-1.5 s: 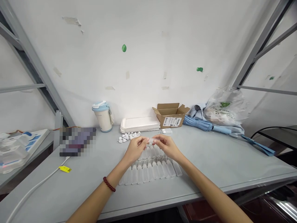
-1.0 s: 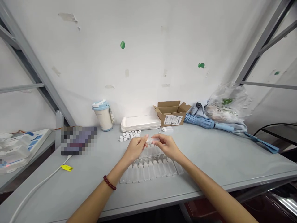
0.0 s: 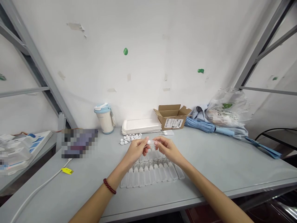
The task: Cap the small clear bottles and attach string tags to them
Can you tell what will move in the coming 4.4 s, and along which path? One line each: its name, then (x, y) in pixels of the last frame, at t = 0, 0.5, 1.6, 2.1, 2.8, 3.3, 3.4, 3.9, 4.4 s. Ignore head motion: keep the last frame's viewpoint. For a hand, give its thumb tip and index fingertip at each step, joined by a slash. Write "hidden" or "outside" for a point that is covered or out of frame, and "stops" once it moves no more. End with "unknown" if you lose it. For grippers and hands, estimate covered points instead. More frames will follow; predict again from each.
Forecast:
small clear dropper bottle: (153, 143) (155, 143) (162, 135) (170, 136) stops
small clear dropper bottle: hidden hidden (163, 152) (163, 152) (163, 152) (163, 152) (163, 152) (163, 153) (165, 145)
left hand: (150, 137)/(150, 149) (153, 143)/(153, 147) (146, 136)/(149, 140) (134, 138)/(136, 138) (131, 140)/(136, 140) (130, 141)/(136, 141) (130, 141)/(136, 141) (133, 140)/(137, 140) (143, 140)/(144, 140)
right hand: (154, 142)/(152, 143) (156, 139)/(154, 144) (162, 136)/(160, 136) (171, 139)/(169, 136) (167, 140)/(167, 141) (164, 150)/(162, 153) (164, 150)/(162, 153) (166, 149)/(161, 153) (163, 146)/(162, 145)

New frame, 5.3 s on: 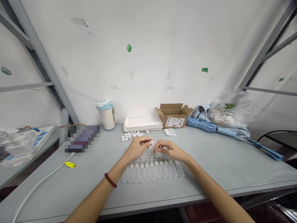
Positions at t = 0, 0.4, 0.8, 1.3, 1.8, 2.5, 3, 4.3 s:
small clear dropper bottle: (154, 147) (157, 147) (158, 146) (158, 145) (158, 145) (157, 147) (156, 141) (158, 141)
left hand: (153, 143)/(154, 142) (155, 144)/(156, 144) (156, 143)/(155, 149) (155, 142)/(156, 146) (158, 145)/(158, 147) (157, 146)/(155, 151) (154, 140)/(151, 146) (154, 143)/(154, 145)
right hand: (157, 149)/(158, 153) (159, 145)/(159, 150) (158, 144)/(158, 142) (158, 141)/(158, 140) (158, 141)/(158, 140) (158, 141)/(157, 141) (159, 138)/(158, 140) (160, 138)/(161, 142)

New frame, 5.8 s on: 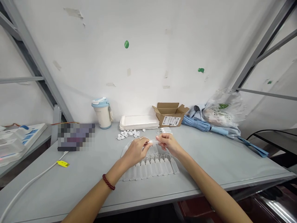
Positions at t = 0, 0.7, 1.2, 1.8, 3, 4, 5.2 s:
small clear dropper bottle: (155, 142) (171, 130) (170, 134) stops
small clear dropper bottle: hidden (155, 149) (155, 149) (155, 149) (156, 149) (149, 144) (151, 142)
small white cap: (151, 142) (164, 130) (165, 133) (164, 133) (165, 135) (165, 135) hidden
small white cap: hidden hidden hidden hidden (126, 136) (146, 137) (148, 140)
left hand: (151, 143)/(150, 147) (121, 134)/(123, 134) (121, 137)/(125, 137) (122, 138)/(124, 137) (126, 139)/(128, 141) (146, 136)/(146, 134) (150, 137)/(148, 141)
right hand: (157, 136)/(162, 142) (174, 125)/(175, 129) (170, 132)/(173, 134) (169, 137)/(169, 135) (156, 147)/(154, 151) (150, 148)/(155, 147) (154, 140)/(158, 140)

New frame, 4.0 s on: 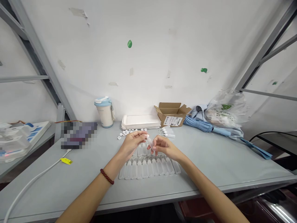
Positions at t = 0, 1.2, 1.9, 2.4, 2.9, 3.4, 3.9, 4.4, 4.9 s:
small white cap: (148, 136) (150, 140) (150, 141) (151, 143) (149, 140) (150, 142) stops
left hand: (148, 135)/(148, 134) (151, 137)/(149, 141) (152, 140)/(149, 146) (152, 140)/(149, 149) (150, 137)/(148, 146) (154, 142)/(151, 145) (153, 143)/(150, 150) (153, 141)/(152, 151) (153, 143)/(153, 153)
right hand: (152, 147)/(156, 147) (156, 139)/(160, 140) (156, 140)/(160, 141) (156, 141)/(159, 142) (153, 142)/(154, 141) (157, 137)/(155, 141) (157, 138)/(155, 141) (158, 137)/(155, 139) (158, 138)/(155, 142)

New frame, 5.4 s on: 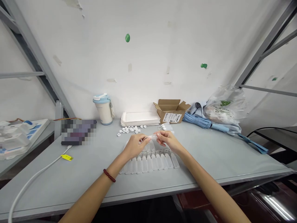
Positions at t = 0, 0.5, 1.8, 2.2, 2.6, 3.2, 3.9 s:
small clear dropper bottle: (155, 138) (154, 140) (169, 127) (169, 127) hidden hidden hidden
small clear dropper bottle: hidden hidden (152, 145) (152, 145) (152, 145) (153, 145) (156, 138)
small white cap: (150, 138) (150, 140) (163, 126) (164, 127) hidden hidden hidden
small white cap: hidden hidden hidden hidden hidden (122, 132) (130, 130)
left hand: (150, 138)/(149, 144) (150, 137)/(147, 146) (118, 130)/(119, 130) (118, 133)/(120, 131) (119, 134)/(120, 132) (120, 135)/(123, 136) (131, 130)/(130, 129)
right hand: (156, 134)/(154, 137) (154, 135)/(158, 143) (171, 127)/(168, 124) (174, 127)/(170, 122) (160, 133)/(158, 132) (154, 143)/(151, 145) (155, 138)/(155, 139)

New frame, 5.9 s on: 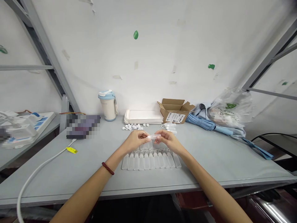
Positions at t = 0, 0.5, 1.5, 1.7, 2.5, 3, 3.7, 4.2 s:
left hand: (152, 139)/(150, 139) (151, 135)/(150, 144) (154, 140)/(149, 142) (156, 139)/(150, 146) (155, 137)/(153, 145) (155, 138)/(153, 142) (155, 138)/(152, 147) (154, 139)/(152, 142)

